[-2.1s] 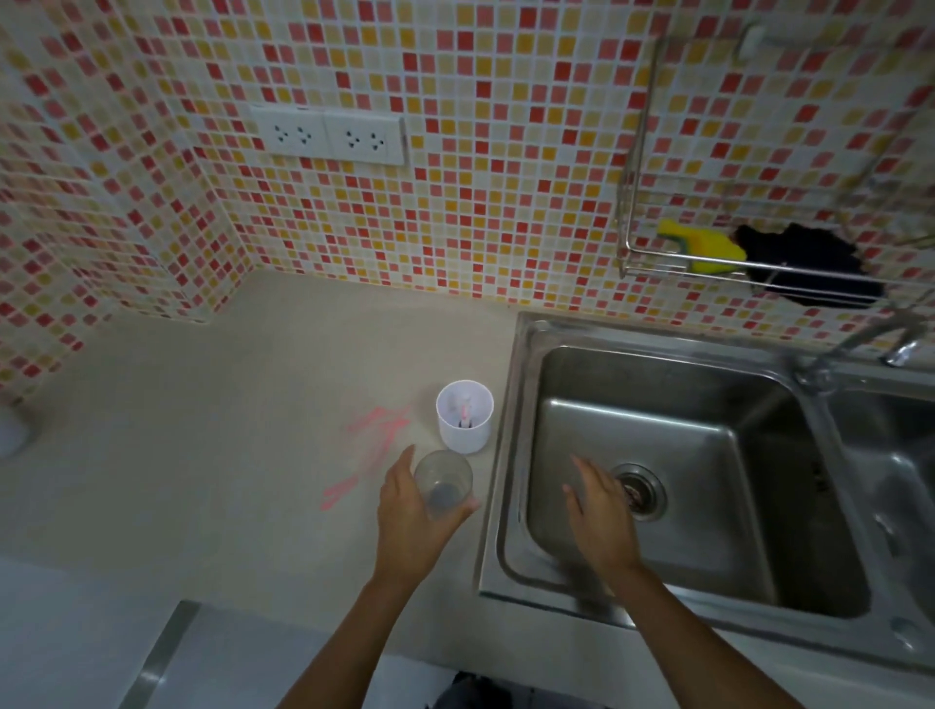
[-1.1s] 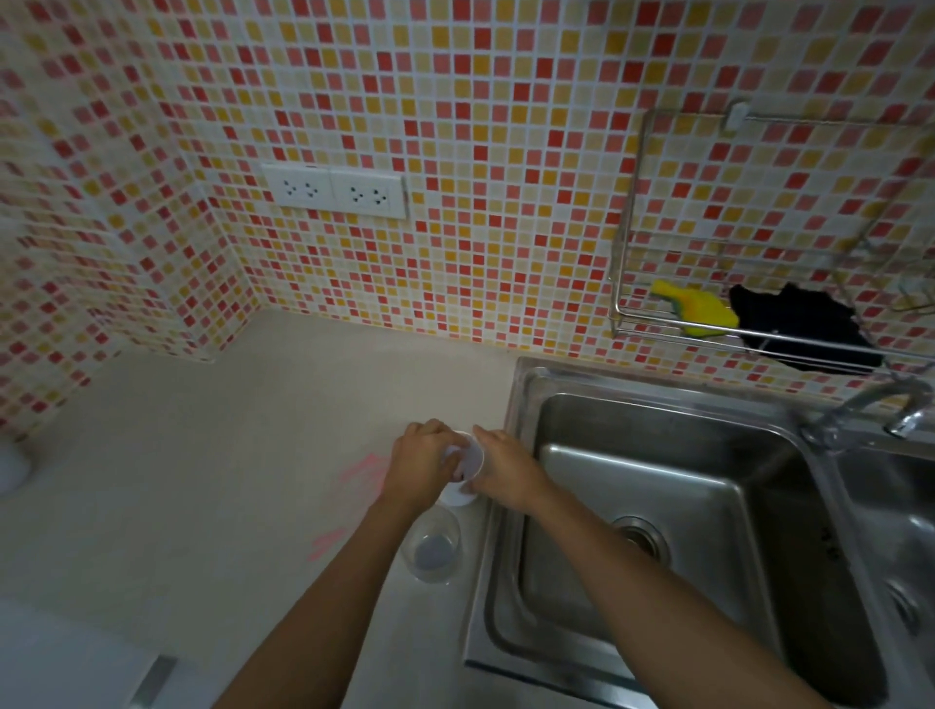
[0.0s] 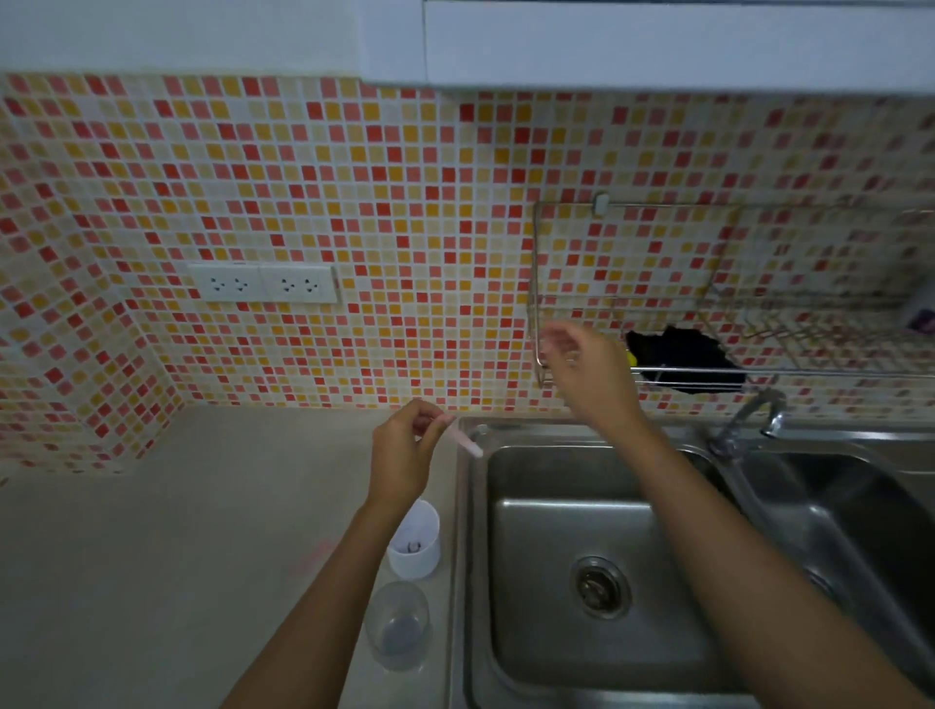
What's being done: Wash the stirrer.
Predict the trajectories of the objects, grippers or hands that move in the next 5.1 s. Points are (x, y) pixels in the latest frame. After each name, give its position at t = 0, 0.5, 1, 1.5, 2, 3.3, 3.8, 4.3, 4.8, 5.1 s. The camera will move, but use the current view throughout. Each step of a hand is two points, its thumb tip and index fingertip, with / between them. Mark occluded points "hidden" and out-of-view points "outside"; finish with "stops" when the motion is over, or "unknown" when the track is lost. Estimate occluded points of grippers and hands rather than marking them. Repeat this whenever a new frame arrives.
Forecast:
small white stirrer stick: (465, 440) (515, 426) (632, 440) (723, 461) (745, 463) (730, 466) (724, 461) (743, 469) (721, 460) (747, 474)
yellow and green sponge: (630, 357) (589, 339) (647, 435) (740, 459) (719, 447) (717, 457) (732, 460) (727, 464) (729, 467) (741, 477)
left hand: (449, 416)/(446, 419) (485, 423)/(487, 434) (610, 433)/(611, 445) (696, 451)/(691, 461) (720, 451)/(723, 462) (705, 475)/(704, 464) (696, 450)/(702, 467) (715, 457)/(716, 474) (707, 458)/(716, 478) (717, 460)/(726, 476)
right hand: (547, 340)/(541, 324) (585, 336)/(590, 327) (642, 452)/(632, 418) (730, 479)/(732, 430) (729, 473)/(725, 444) (722, 481)/(711, 454) (723, 483)/(721, 443) (732, 487)/(726, 456) (735, 487)/(726, 453) (750, 494)/(739, 465)

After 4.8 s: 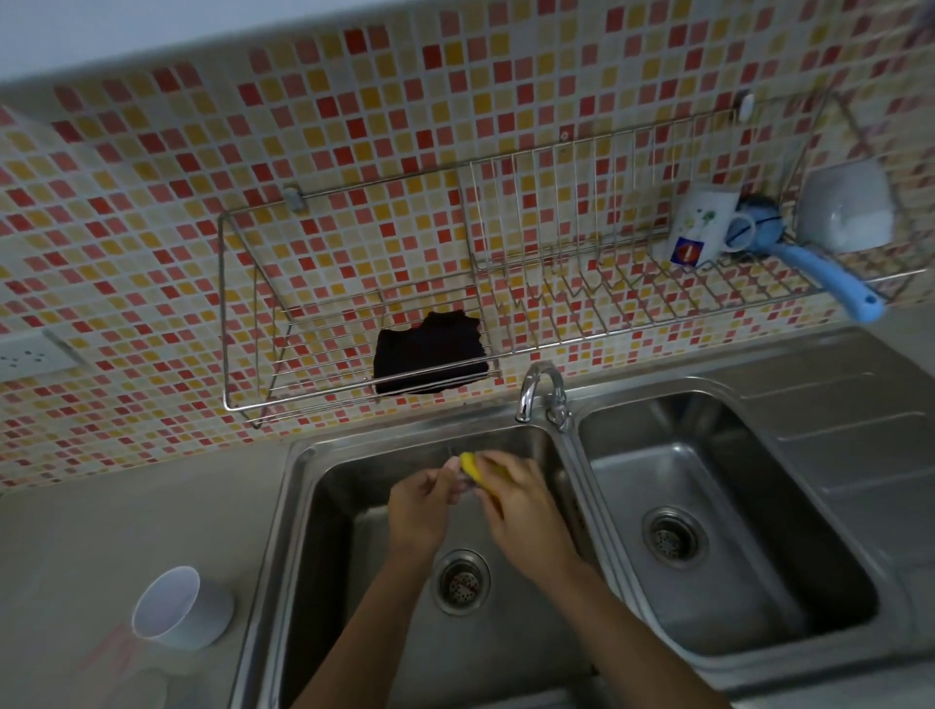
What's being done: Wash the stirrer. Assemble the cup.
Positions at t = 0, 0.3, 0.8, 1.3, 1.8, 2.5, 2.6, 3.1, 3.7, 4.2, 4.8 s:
small white stirrer stick: (454, 466) (493, 472) (535, 457) (525, 455) (515, 448) (440, 499) (439, 504) (399, 494) (362, 566) (208, 540) (106, 604)
yellow and green sponge: (473, 468) (515, 466) (544, 438) (587, 503) (550, 506) (539, 460) (540, 442) (560, 439) (514, 510) (296, 330) (342, 362)
left hand: (452, 463)/(466, 481) (475, 457)/(482, 475) (521, 446)/(522, 437) (515, 444)/(518, 433) (505, 440)/(511, 427) (422, 490)/(424, 478) (421, 495)/(421, 483) (385, 493)/(385, 485) (363, 559)/(362, 559) (200, 533)/(192, 532) (107, 607)/(107, 599)
right hand: (480, 489)/(471, 452) (522, 483)/(512, 453) (543, 448)/(540, 419) (592, 494)/(580, 480) (541, 475)/(543, 477) (535, 433)/(526, 456) (539, 423)/(530, 440) (563, 405)/(551, 416) (519, 511)/(515, 516) (283, 324)/(301, 316) (229, 528)/(218, 491)

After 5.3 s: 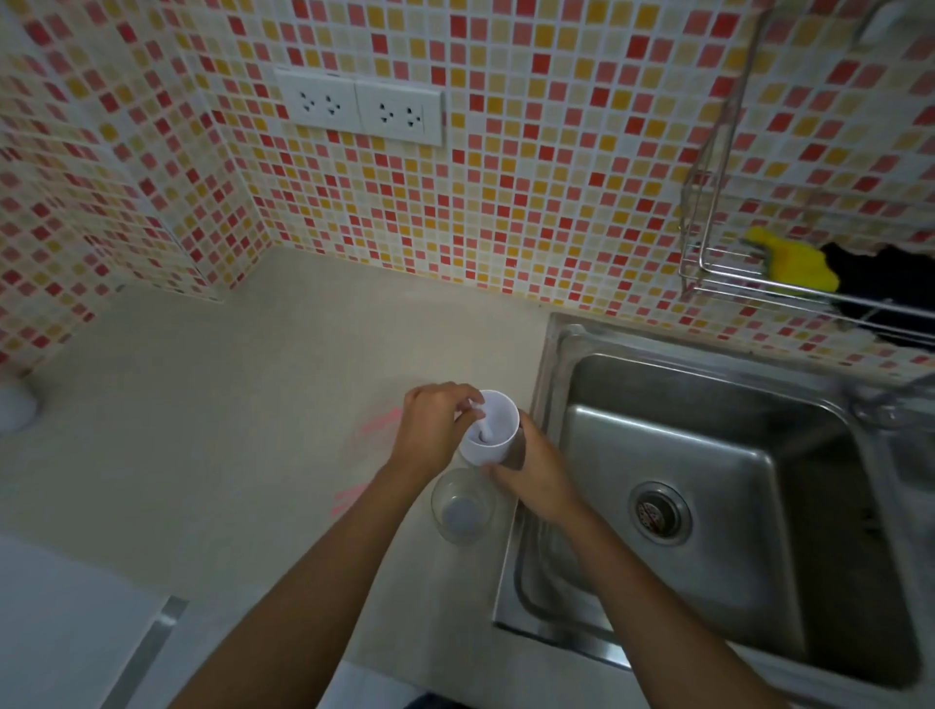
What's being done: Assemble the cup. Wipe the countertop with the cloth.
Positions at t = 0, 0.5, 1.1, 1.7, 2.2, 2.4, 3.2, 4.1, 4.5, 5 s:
white cylindrical cup cover: (491, 428) (493, 427) (524, 451) (480, 466) (469, 463) (473, 462) (483, 467) stops
clear plastic cup: (463, 506) (463, 506) (463, 506) (460, 484) hidden hidden hidden hidden hidden hidden
left hand: (482, 411)/(480, 407) (482, 409)/(483, 404) (408, 514)/(427, 446) (487, 510)/(471, 453) (498, 494)/(471, 437) (499, 494)/(473, 441) (417, 474)/(390, 413) (888, 310)/(866, 225) (868, 329)/(851, 245) (844, 331)/(843, 253)
right hand: (473, 458)/(496, 410) (470, 446)/(499, 411) (512, 496)/(538, 427) (477, 492)/(479, 414) (458, 447)/(468, 412) (455, 450)/(475, 418) (520, 484)/(556, 432) outside outside (934, 300)/outside

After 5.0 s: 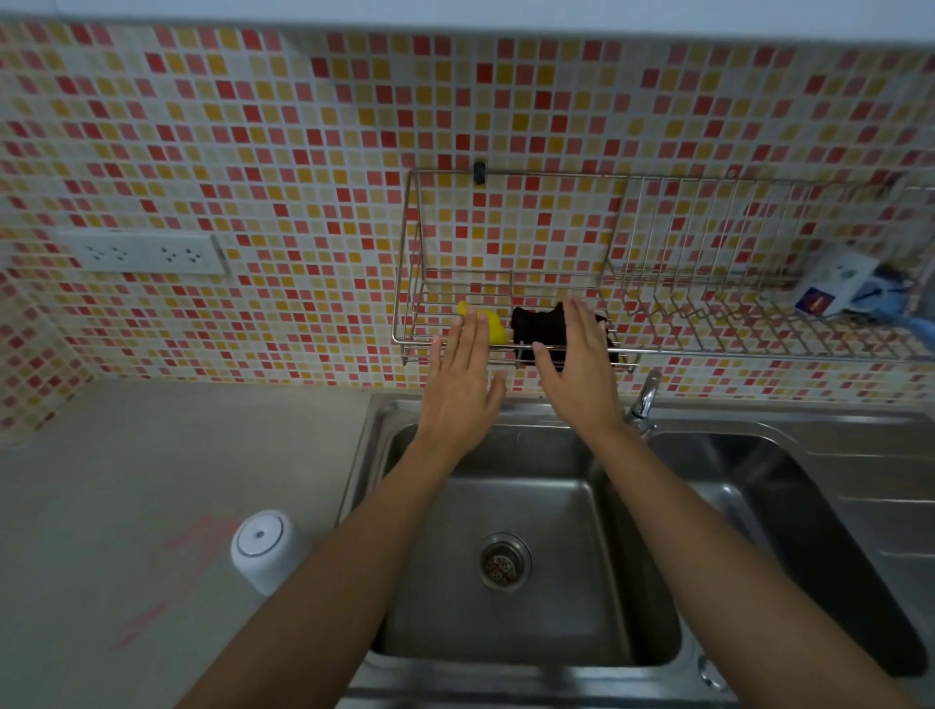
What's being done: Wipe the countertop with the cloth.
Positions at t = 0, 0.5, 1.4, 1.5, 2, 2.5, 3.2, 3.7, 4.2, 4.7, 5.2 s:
white cylindrical cup cover: (270, 550) (270, 550) (270, 550) (270, 550) (270, 550) (270, 550) (269, 548) (99, 501) (4, 519) outside outside
black cloth: (542, 332) (542, 332) (548, 342) (548, 340) (541, 312) (500, 391) (355, 517) (286, 562) (130, 655) (219, 577) (227, 454)
left hand: (498, 369)/(479, 316) (508, 380)/(486, 327) (480, 392)/(486, 329) (481, 392)/(486, 329) (480, 398)/(486, 329) (352, 506)/(292, 459) (293, 580)/(259, 527) (136, 532)/(84, 483) (49, 540)/outside (12, 530)/outside (18, 507)/outside
right hand: (538, 338)/(570, 298) (537, 340)/(567, 303) (534, 337)/(547, 321) (541, 332)/(546, 319) (554, 300)/(557, 289) (507, 394)/(509, 367) (361, 511)/(355, 496) (251, 555)/(284, 548) (55, 694)/(78, 628) (161, 592)/(190, 544) (181, 454)/(210, 427)

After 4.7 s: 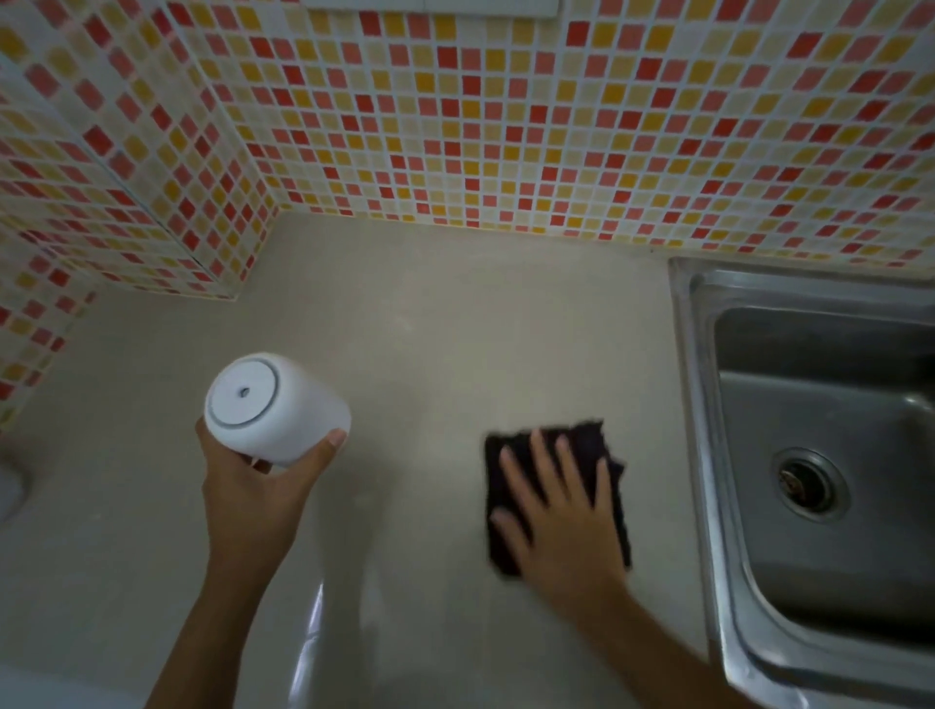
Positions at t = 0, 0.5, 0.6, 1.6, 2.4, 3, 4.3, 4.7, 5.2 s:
white cylindrical cup cover: (275, 411) (271, 377) (275, 377) (319, 369) (335, 330) (391, 320) (435, 398) (501, 405) (504, 433)
black cloth: (555, 497) (490, 329) (452, 382) (524, 516) (633, 315) (526, 580) (580, 366) (629, 567) (649, 533)
left hand: (339, 439)/(243, 376) (333, 406)/(236, 357) (336, 400)/(237, 352) (374, 395)/(298, 337) (387, 361)/(316, 300) (437, 343)/(369, 297) (486, 435)/(409, 364) (548, 449)/(473, 374) (547, 475)/(484, 398)
right hand: (499, 512)/(509, 453) (444, 327)/(464, 291) (404, 394)/(417, 350) (467, 538)/(479, 472) (595, 304)/(619, 275) (479, 622)/(471, 550) (535, 365)/(553, 325) (579, 574)/(597, 510) (600, 528)/(624, 475)

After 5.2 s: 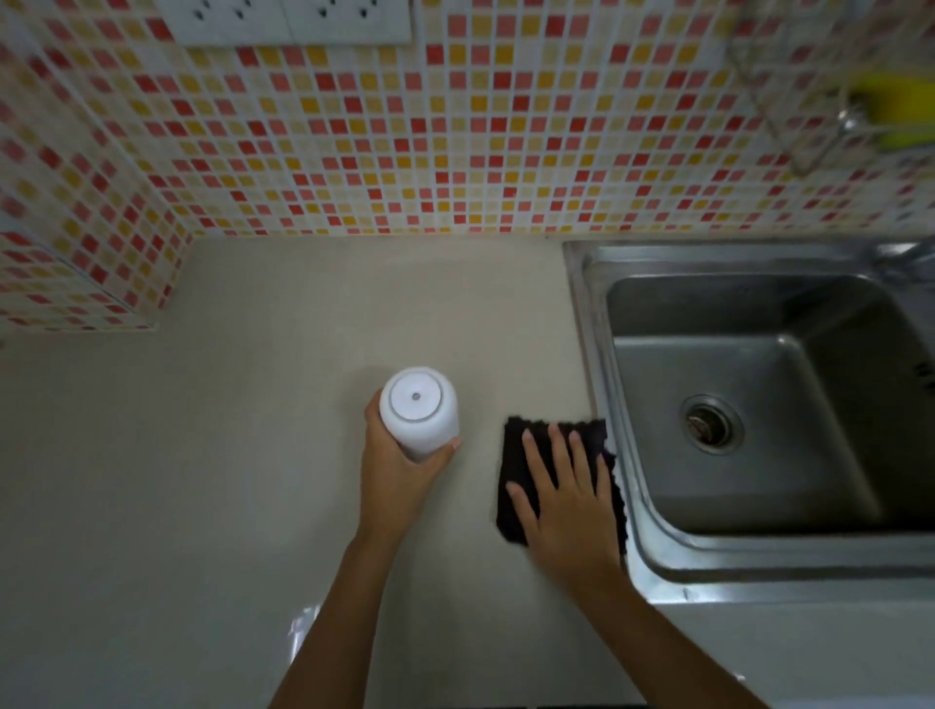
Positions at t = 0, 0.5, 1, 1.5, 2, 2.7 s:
black cloth: (560, 481) (557, 500) (644, 450) outside outside outside
left hand: (462, 443)/(397, 384) (503, 491)/(492, 463) (609, 417)/(602, 421) outside outside (885, 110)/(874, 46)
right hand: (518, 484)/(535, 436) (565, 479)/(566, 434) (671, 428)/(661, 410) outside outside outside

